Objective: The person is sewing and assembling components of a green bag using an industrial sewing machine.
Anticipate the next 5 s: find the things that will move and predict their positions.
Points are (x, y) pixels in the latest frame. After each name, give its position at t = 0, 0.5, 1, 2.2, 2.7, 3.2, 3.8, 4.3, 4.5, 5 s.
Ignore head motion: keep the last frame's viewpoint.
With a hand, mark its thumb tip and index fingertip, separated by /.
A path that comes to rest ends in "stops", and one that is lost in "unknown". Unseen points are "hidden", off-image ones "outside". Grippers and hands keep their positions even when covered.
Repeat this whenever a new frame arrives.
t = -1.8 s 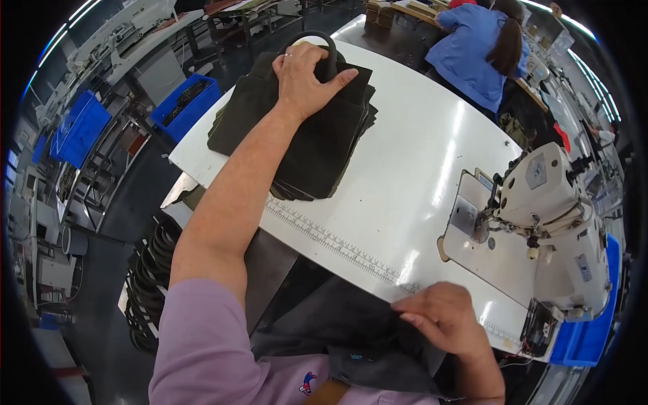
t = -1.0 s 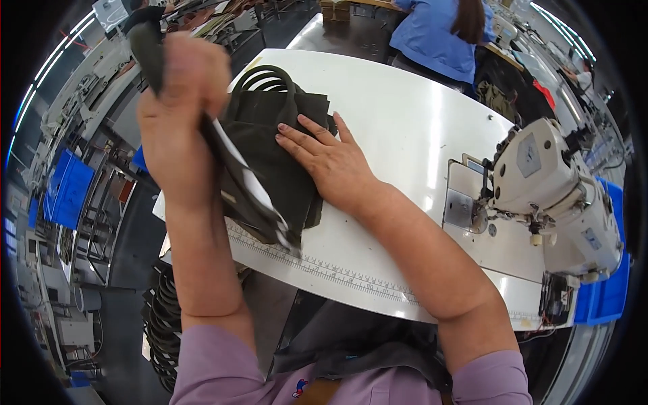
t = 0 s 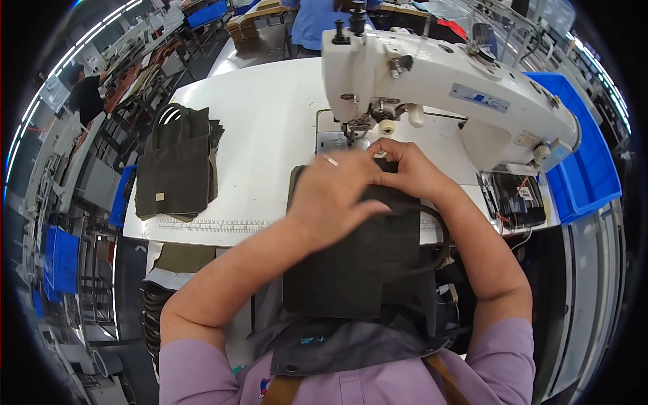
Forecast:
dark green bag panel with handle and gray lining: (349, 243) (345, 250) (343, 246) (320, 269) (321, 267) (314, 263) (311, 260) (312, 256) (312, 254) (337, 237)
left hand: (379, 211)/(375, 174) (316, 202)/(302, 179) (352, 193)/(351, 184) (318, 241)/(314, 228) (314, 243)/(302, 240) (306, 239)/(292, 238) (306, 241)/(284, 244) (308, 235)/(289, 228) (306, 223)/(291, 202) (342, 182)/(339, 164)
right hand: (365, 180)/(371, 165) (360, 188)/(369, 174) (359, 213)/(371, 191) (346, 239)/(353, 230) (338, 237)/(345, 232) (329, 237)/(339, 233) (324, 238)/(340, 233) (328, 227)/(338, 219) (327, 226)/(332, 219) (364, 173)/(367, 171)

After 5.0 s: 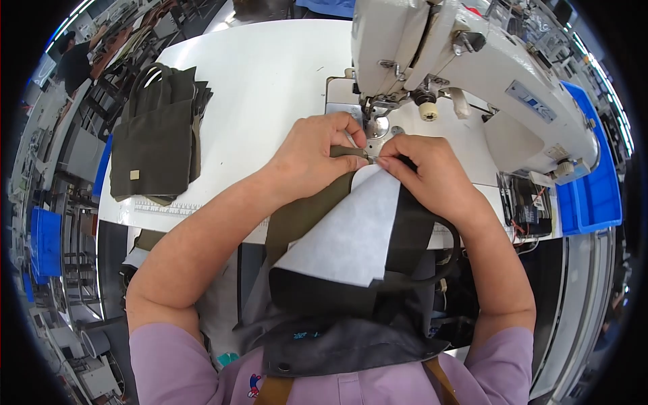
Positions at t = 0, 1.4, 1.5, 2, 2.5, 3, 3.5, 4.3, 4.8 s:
dark green bag panel with handle and gray lining: (346, 233) (359, 204) (358, 204) (356, 206) (345, 194) (342, 194) (313, 167) (303, 137) (301, 129)
left hand: (359, 167)/(357, 145) (359, 152)/(368, 140) (354, 153)/(367, 139) (354, 155)/(366, 139) (355, 149)/(363, 136) (353, 151)/(362, 136) (332, 126)/(340, 116) (334, 156)/(356, 137) (333, 135)/(344, 111)
right hand: (386, 161)/(390, 158) (389, 141)/(374, 132) (389, 143)/(374, 132) (389, 137)/(380, 129) (382, 134)/(379, 127) (386, 133)/(380, 127) (376, 152)/(375, 141) (378, 157)/(376, 136) (374, 153)/(375, 136)

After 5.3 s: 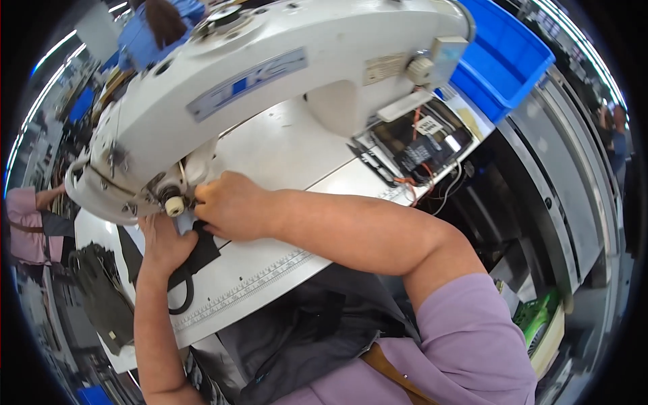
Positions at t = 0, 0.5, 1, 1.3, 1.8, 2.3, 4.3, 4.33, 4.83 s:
dark green bag panel with handle and gray lining: (170, 255) (170, 242) (170, 240) (171, 242) (170, 246) (168, 246) (177, 235) (177, 236) (167, 241)
left hand: (187, 232)/(176, 204) (184, 231)/(177, 206) (181, 230)/(170, 205) (185, 229)/(176, 210) (184, 231)/(176, 207) (182, 228)/(170, 205) (206, 223)/(195, 194) (205, 225)/(195, 196) (201, 231)/(194, 197)
right hand: (209, 229)/(212, 218) (391, 173)/(396, 159) (464, 142)/(476, 130) (369, 181)/(372, 157) (467, 149)/(476, 140) (466, 141)/(477, 127) (251, 239)/(238, 217) (245, 237)/(233, 215) (224, 232)/(227, 213)

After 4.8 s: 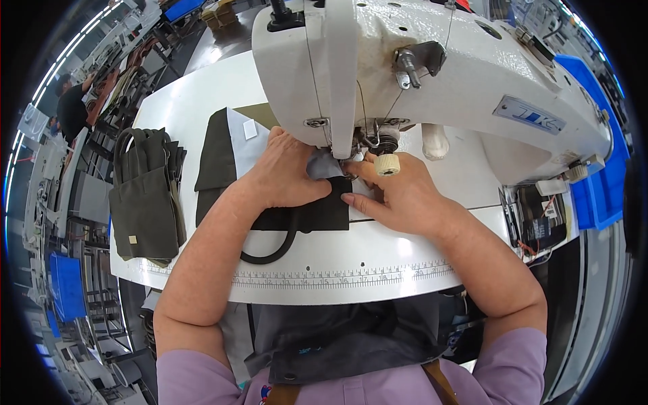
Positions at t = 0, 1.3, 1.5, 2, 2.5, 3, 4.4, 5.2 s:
dark green bag panel with handle and gray lining: (271, 174) (277, 182) (278, 181) (280, 184) (277, 183) (273, 179) (273, 162) (273, 165)
left hand: (319, 184)/(325, 144) (322, 179)/(329, 166) (318, 180)/(325, 168) (322, 196)/(333, 183) (322, 187)/(332, 181) (323, 192)/(333, 185) (328, 173)/(332, 168) (327, 178)/(330, 172)
right hand: (351, 200)/(362, 183) (354, 207)/(354, 185) (350, 220)/(350, 196) (357, 212)/(360, 198) (366, 195)/(355, 184) (369, 194)/(356, 184) (388, 131)/(375, 144) (379, 140)/(375, 154)

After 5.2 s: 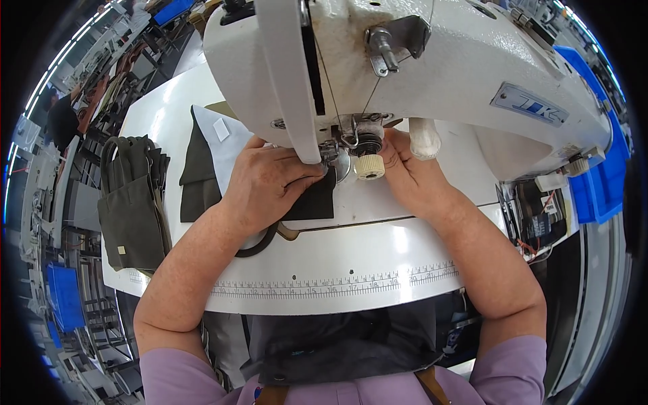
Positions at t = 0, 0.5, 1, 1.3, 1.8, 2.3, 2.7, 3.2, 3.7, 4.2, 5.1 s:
dark green bag panel with handle and gray lining: (255, 170) (240, 223) (304, 286) (302, 297) (306, 292) (306, 327) (262, 332) (281, 329) (272, 351) (264, 372) (268, 363)
left hand: (312, 181)/(315, 174) (277, 220)/(277, 217) (259, 299)/(240, 291) (171, 275)/(173, 278) (209, 316)/(210, 282) (223, 339)/(204, 319) (329, 371)/(342, 359) (224, 334)/(240, 330) (259, 320)/(249, 311) (240, 342)/(227, 345) (245, 335)/(232, 341)
right hand: (364, 139)/(361, 153) (350, 153)/(360, 164) (364, 176)/(371, 174) (404, 277)/(383, 260) (382, 291)/(357, 281) (329, 303)/(322, 293) (266, 298)/(277, 291) (274, 293)/(284, 277) (277, 313)/(282, 301) (280, 340)/(290, 332) (280, 335)/(302, 334)

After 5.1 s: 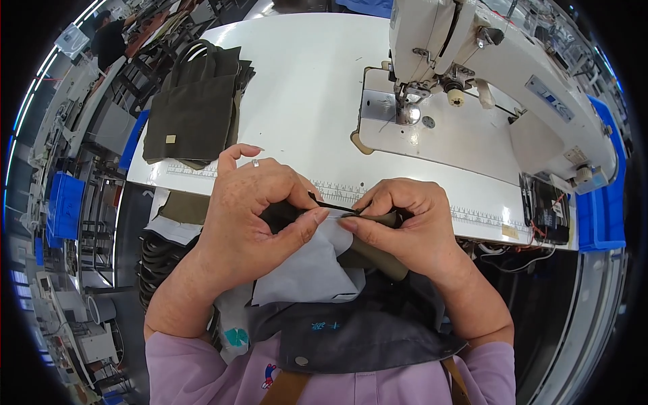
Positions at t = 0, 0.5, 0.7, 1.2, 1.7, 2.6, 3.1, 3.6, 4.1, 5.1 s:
dark green bag panel with handle and gray lining: (326, 253) (325, 259) (324, 259) (320, 252) (299, 184) (317, 175) (317, 171) (318, 172) (319, 171) (336, 141)
left hand: (314, 216)/(301, 216) (311, 229)/(301, 231) (312, 226)/(305, 224) (312, 211)/(309, 205) (330, 120)/(328, 122) (382, 143)/(388, 136) (359, 182)/(369, 160) (359, 159)/(369, 148) (357, 164)/(375, 149) (377, 120)/(389, 110)
right hand: (347, 224)/(368, 227) (348, 234)/(368, 235) (350, 233)/(369, 235) (351, 229)/(368, 223) (353, 182)/(344, 155) (393, 199)/(388, 175) (394, 197)/(389, 176) (393, 195)/(387, 177) (395, 197)/(387, 175) (407, 152)/(401, 135)

